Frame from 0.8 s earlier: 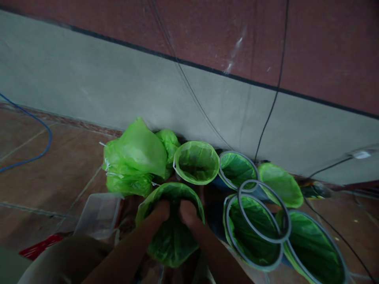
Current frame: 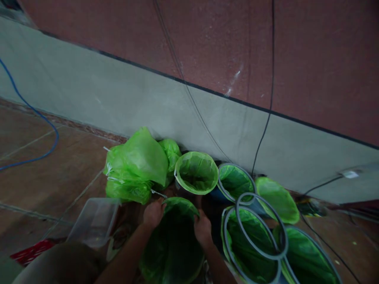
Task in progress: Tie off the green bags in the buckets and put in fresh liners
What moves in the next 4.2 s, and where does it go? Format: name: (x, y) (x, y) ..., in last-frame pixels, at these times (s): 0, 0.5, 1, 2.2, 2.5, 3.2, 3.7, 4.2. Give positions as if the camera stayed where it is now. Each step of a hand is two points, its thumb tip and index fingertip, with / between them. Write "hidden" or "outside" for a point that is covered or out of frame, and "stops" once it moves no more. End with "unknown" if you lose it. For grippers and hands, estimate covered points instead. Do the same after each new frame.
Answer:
green plastic bin liner: (173, 239) (173, 244) (170, 238) (171, 243) (170, 244) (171, 233) (169, 235) (169, 225)
dark blue bucket: (173, 241) (173, 245) (170, 240) (172, 245) (171, 246) (172, 235) (170, 237) (169, 227)
left hand: (164, 204)/(163, 202) (165, 205)/(165, 201) (167, 202)/(165, 189) (176, 200)/(179, 200) (173, 202)/(173, 201) (173, 187)/(172, 190) (171, 198)/(173, 196) (169, 193)/(164, 181)
right hand: (196, 213)/(195, 210) (183, 203)/(182, 204) (198, 225)/(202, 222) (187, 201)/(182, 200) (183, 204)/(180, 203) (201, 204)/(200, 202) (189, 204)/(187, 204) unknown

